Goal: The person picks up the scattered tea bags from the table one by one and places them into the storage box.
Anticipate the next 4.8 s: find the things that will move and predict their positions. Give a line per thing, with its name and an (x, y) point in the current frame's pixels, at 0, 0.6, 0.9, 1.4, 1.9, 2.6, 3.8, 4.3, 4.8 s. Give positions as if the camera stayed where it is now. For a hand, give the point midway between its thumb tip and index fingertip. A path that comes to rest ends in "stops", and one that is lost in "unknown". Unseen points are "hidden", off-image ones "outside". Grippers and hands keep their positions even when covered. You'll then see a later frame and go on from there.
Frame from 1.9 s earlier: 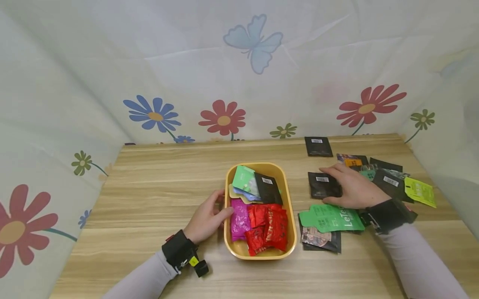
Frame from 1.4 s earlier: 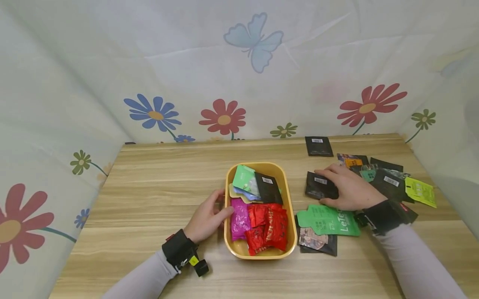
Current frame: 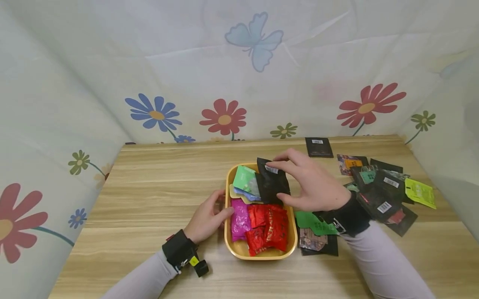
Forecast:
black tea bag with barcode: (272, 176) (272, 197) (272, 197) (272, 197) (272, 197) (272, 197) (272, 197) hidden hidden
black tea bag with barcode: (319, 147) (319, 147) (319, 147) (319, 147) (316, 145) (309, 148) (272, 175) (263, 193) (268, 195)
right hand: (276, 180) (274, 179) (277, 174) (303, 154) (319, 151) (315, 149) (276, 177) (268, 187) (281, 183)

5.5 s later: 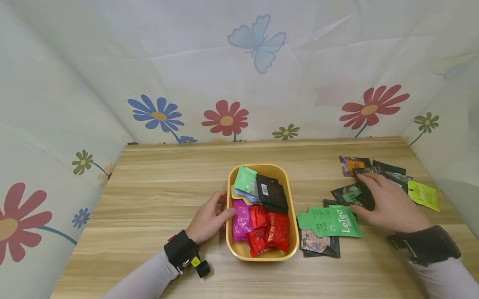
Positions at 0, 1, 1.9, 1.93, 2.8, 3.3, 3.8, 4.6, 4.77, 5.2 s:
black tea bag with barcode: hidden (374, 197) (280, 178) (278, 177) (270, 197) stops
green LeTea packet: (329, 222) (329, 222) (329, 222) (329, 222) (329, 222) (329, 222) (327, 223) (323, 197) (307, 188) (269, 172)
right hand: (353, 190) (372, 197) (279, 180) (277, 180) (288, 191) (314, 207) (328, 222) (323, 199) (309, 190) (272, 174)

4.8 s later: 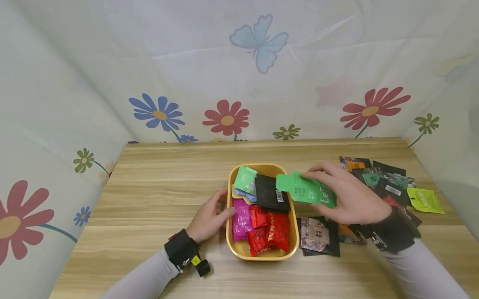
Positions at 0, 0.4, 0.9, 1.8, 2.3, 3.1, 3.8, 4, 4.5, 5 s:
green LeTea packet: (308, 189) (270, 173) (256, 180) stops
floral tea bag with beige label: (319, 234) (319, 234) (319, 234) (319, 234) (317, 234) (328, 218) (266, 211) (249, 223) stops
black tea bag with barcode: (318, 253) (318, 253) (318, 253) (318, 253) (318, 253) (318, 253) (318, 253) (318, 253) (318, 253) (313, 236)
right hand: (309, 190) (273, 174) (270, 174) (311, 222) (313, 236) (325, 220) (264, 213) (257, 214) (303, 214) (314, 235)

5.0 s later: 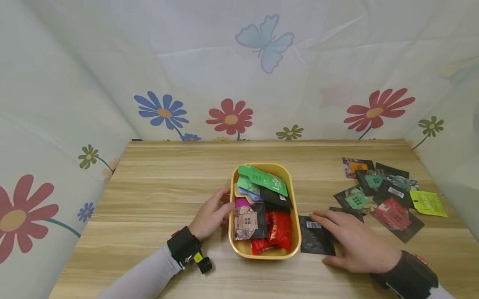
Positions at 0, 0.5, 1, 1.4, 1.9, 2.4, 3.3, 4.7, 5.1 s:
black tea bag with barcode: (317, 235) (316, 235) (319, 231) (326, 210) (277, 203) (241, 222) stops
floral tea bag with orange label: (347, 213) (347, 213) (347, 213) (347, 213) hidden hidden (346, 225) (340, 225) (340, 226)
right hand: (316, 235) (314, 236) (318, 231) (326, 211) (284, 206) (274, 205) (343, 214) (333, 222) (328, 221)

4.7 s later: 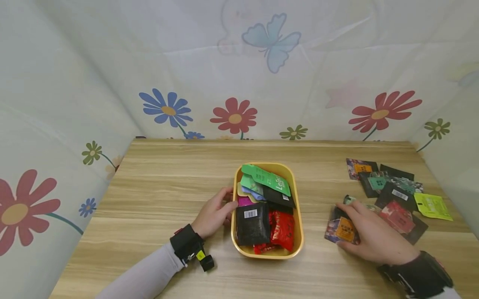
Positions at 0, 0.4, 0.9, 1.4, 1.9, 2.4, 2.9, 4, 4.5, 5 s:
floral tea bag with orange label: (343, 227) (342, 227) (331, 215) (275, 217) (253, 225) stops
floral tea bag with green label: (358, 204) (358, 204) (358, 204) (358, 204) (358, 204) (358, 204) (360, 216) (348, 216) (310, 218) (282, 221)
right hand: (336, 223) (331, 223) (323, 212) (269, 212) (278, 208) (334, 212) (351, 214) (340, 212) (304, 213) (280, 220)

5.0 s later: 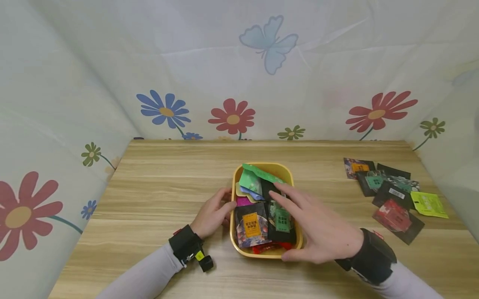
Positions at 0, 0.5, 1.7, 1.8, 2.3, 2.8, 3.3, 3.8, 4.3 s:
floral tea bag with red label: (397, 220) (397, 220) (398, 217) (398, 217) (388, 216) (380, 212) (334, 195) (292, 187) (282, 194)
right hand: (278, 220) (323, 203) (396, 217) (395, 218) (392, 220) (381, 218) (337, 198) (297, 192) (284, 199)

